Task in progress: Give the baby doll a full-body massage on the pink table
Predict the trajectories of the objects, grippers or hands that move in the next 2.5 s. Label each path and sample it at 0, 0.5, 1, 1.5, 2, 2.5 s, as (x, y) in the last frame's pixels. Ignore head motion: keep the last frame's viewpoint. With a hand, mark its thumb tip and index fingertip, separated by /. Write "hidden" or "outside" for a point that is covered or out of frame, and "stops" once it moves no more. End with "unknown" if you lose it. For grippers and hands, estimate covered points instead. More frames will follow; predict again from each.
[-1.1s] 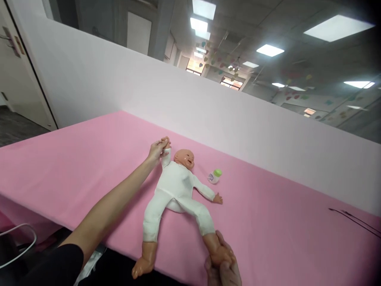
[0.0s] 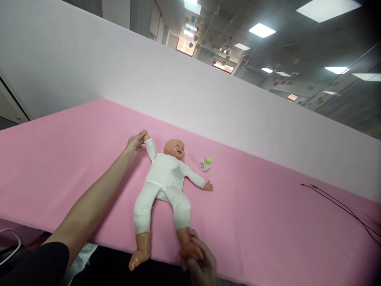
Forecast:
left hand: (149, 131)/(145, 136) (175, 156)/(166, 155) (163, 137)/(153, 141) (164, 137)/(155, 141) (174, 152)/(168, 152) (158, 136)/(153, 140)
right hand: (189, 258)/(190, 237) (185, 179)/(184, 174) (193, 236)/(194, 218) (189, 261)/(191, 239) (184, 200)/(185, 191) (186, 252)/(190, 233)

